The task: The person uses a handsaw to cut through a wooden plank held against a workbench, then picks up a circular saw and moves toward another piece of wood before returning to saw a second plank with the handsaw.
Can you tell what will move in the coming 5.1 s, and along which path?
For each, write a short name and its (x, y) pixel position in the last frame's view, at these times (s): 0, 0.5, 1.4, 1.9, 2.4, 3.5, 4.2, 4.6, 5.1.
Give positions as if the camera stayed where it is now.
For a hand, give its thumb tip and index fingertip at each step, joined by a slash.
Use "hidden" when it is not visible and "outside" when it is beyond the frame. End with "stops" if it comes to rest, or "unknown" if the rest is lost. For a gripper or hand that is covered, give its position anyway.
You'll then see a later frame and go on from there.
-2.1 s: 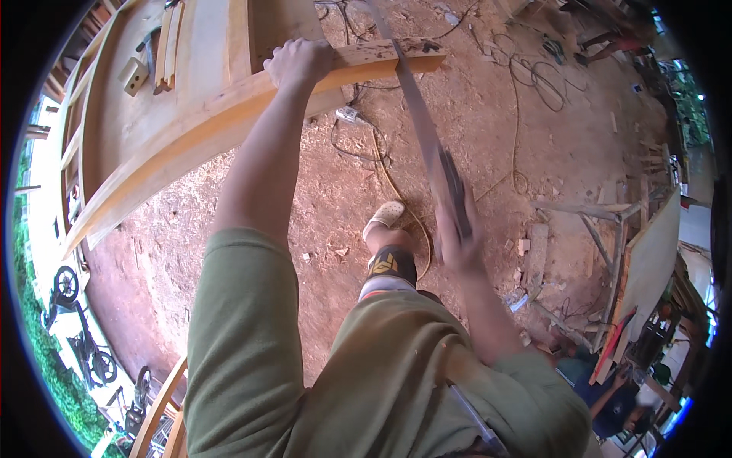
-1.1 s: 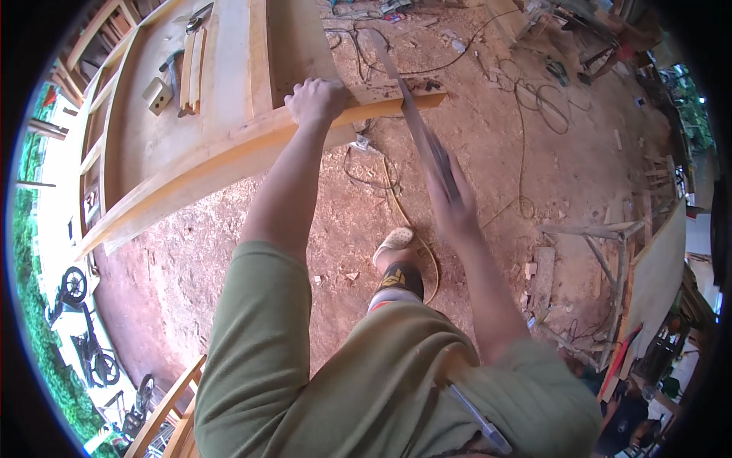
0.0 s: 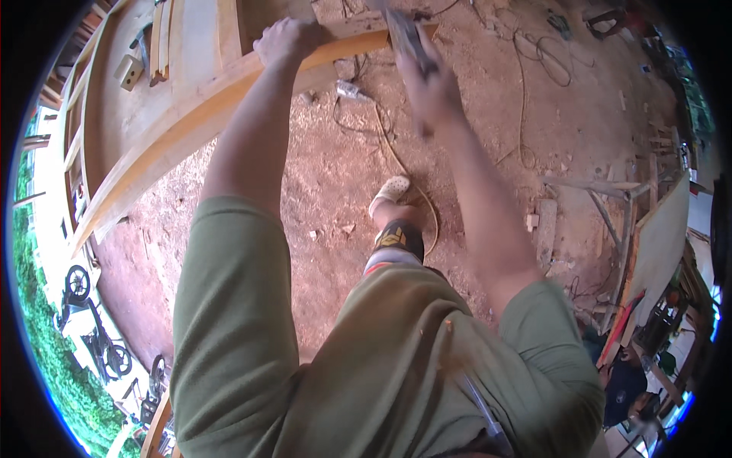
handsaw with dark wooden handle: (398, 25) (396, 31) (409, 74) (391, 16) (416, 111) (382, 13) (377, 15) (439, 164) (405, 87)
left hand: (308, 25)/(296, 29) (302, 27)/(292, 31) (309, 33)/(294, 37) (304, 24)/(293, 30) (299, 35)/(292, 39) (296, 33)/(289, 41) (302, 32)/(292, 37) (293, 38)/(285, 43) (299, 30)/(289, 38)
right hand: (407, 63)/(414, 37) (412, 95)/(419, 67) (422, 122)/(433, 93) (400, 60)/(407, 40) (437, 175)/(441, 148) (384, 62)/(407, 35) (395, 66)/(401, 52) (465, 257)/(477, 217) (434, 163)/(442, 135)

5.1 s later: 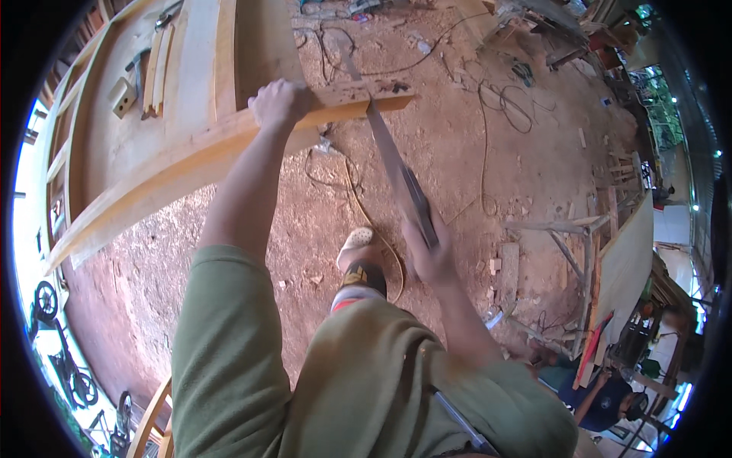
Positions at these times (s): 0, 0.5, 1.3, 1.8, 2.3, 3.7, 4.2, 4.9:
handsaw with dark wooden handle: (390, 155) (380, 86) (387, 139) (384, 85) (400, 198) (397, 168) (412, 226) (401, 200)
left hand: (298, 86)/(288, 91) (316, 87)/(299, 85) (296, 96)/(290, 91) (305, 87)/(296, 90) (287, 92)/(278, 93) stops
right hand: (411, 224)/(419, 198) (391, 131)/(393, 125) (396, 191)/(401, 179) (389, 149)/(395, 133) (416, 263)/(423, 236) (414, 239)/(418, 214) (430, 302)/(442, 270) (425, 284)/(435, 252)

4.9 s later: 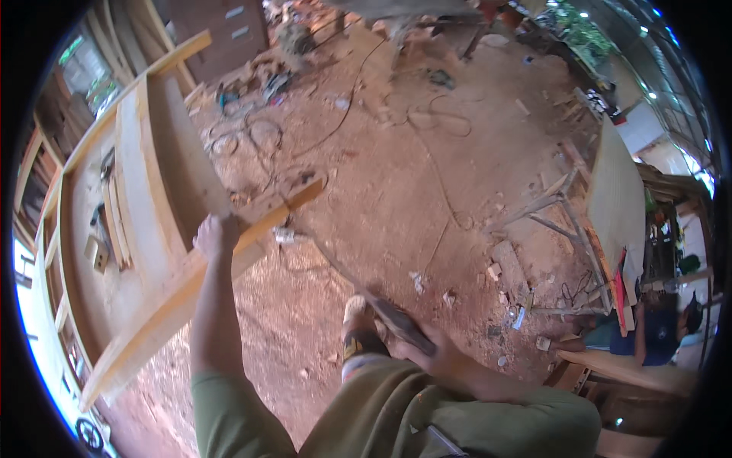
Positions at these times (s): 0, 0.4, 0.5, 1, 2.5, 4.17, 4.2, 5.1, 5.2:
handsaw with dark wooden handle: (349, 277) (301, 224) (304, 241) (500, 370) hidden (317, 46) (317, 44) (188, 80) (190, 85)
left hand: (229, 215)/(225, 218) (231, 210)/(226, 216) (228, 209)/(222, 216) (222, 212)/(217, 224) (337, 114)/(332, 126) (156, 74)/(158, 82) (157, 69)/(158, 77) (193, 75)/(196, 79) (195, 80)/(199, 84)
right hand: (399, 340)/(398, 308) (320, 255)/(320, 245) (331, 271)/(329, 259) (507, 355)/(501, 370) (403, 104)/(407, 107) (314, 47)/(316, 49) (312, 46)/(314, 48) (219, 51)/(219, 57) (231, 56)/(232, 61)

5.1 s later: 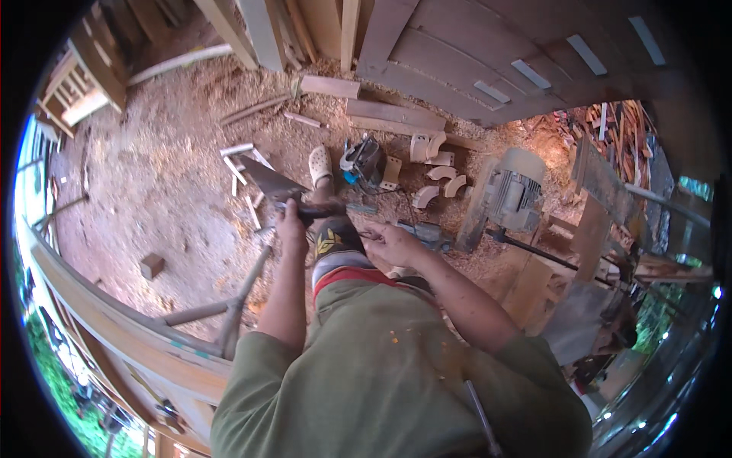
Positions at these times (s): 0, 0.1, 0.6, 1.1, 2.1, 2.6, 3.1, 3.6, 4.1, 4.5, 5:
handsaw with dark wooden handle: (278, 189) (280, 196) (291, 197) (281, 190) (351, 223) (334, 220) (374, 237) (400, 251) (211, 194) (96, 259) (174, 229)
blue and silver circular saw: (363, 163) (363, 163) (363, 163) (363, 161) (465, 297) (477, 276) (459, 274) stops
left hand: (292, 198)/(296, 198) (293, 202)/(298, 205) (301, 195)/(302, 199) (288, 197)/(288, 201) (347, 233)/(348, 228) (332, 241)/(322, 241) (367, 266)/(360, 263) (407, 246)/(403, 248) (236, 348)/(239, 341) (314, 412)/(327, 399) (331, 404)/(334, 395)
right hand: (365, 247)/(364, 228) (379, 251)/(378, 234) (357, 197)/(365, 192) (360, 173)/(365, 182) (459, 301)/(454, 305) (465, 283)/(461, 288) (408, 307)/(400, 311) (420, 277)/(415, 246) (271, 191)/(266, 173) (155, 214)/(156, 205) (238, 132)/(237, 134)

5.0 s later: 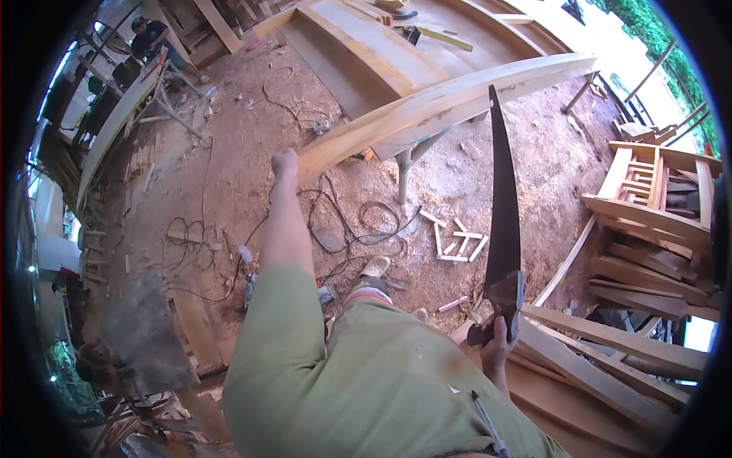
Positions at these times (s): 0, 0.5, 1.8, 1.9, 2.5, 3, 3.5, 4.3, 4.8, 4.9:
handsaw with dark wooden handle: (503, 235) (408, 190) (355, 196) (352, 186) (341, 165) (333, 154) (342, 158) (335, 140) (341, 144) (342, 164)
left hand: (293, 150)/(294, 156) (319, 144)/(317, 155) (310, 145)/(309, 155) (310, 145)/(311, 155) (312, 144)/(313, 154) (307, 148)/(309, 156) (296, 146)/(295, 157) (301, 146)/(307, 150) stops
right hand: (500, 318)/(500, 314) (436, 280)/(448, 243) (378, 282)/(391, 234) (374, 273)/(388, 225) (360, 244)/(374, 202) (351, 225)/(360, 191) (347, 230)/(358, 197) (338, 202)/(347, 170) (342, 213)/(353, 175) (350, 236)/(362, 195)

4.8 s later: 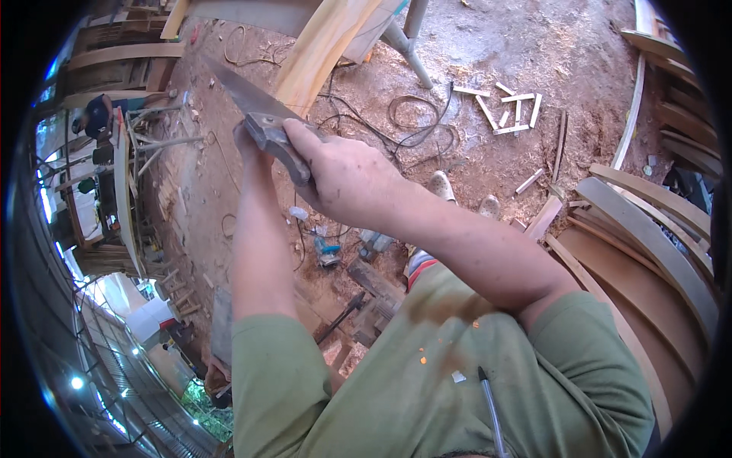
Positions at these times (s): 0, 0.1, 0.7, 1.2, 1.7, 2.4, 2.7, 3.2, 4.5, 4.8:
handsaw with dark wooden handle: (258, 106) (275, 132) (352, 179) (259, 91) (285, 123) (397, 172) (242, 101) (423, 187) (429, 171) (241, 93)
left hand: (252, 116)/(265, 112) (250, 121)/(263, 118) (260, 118)/(260, 124) (265, 108)/(272, 111) (240, 108)/(256, 117) (266, 103)/(273, 111) (271, 98)/(274, 103) (268, 101)/(270, 105) (262, 106)/(268, 109) (267, 98)/(271, 100)
right hand: (318, 185)/(302, 130) (343, 212)/(326, 152) (415, 244)/(403, 185) (334, 141)/(331, 87) (384, 193)/(370, 124) (484, 270)/(481, 212) (277, 112)/(276, 75) (509, 296)/(510, 244) (521, 287)/(522, 236) (289, 108)/(281, 70)

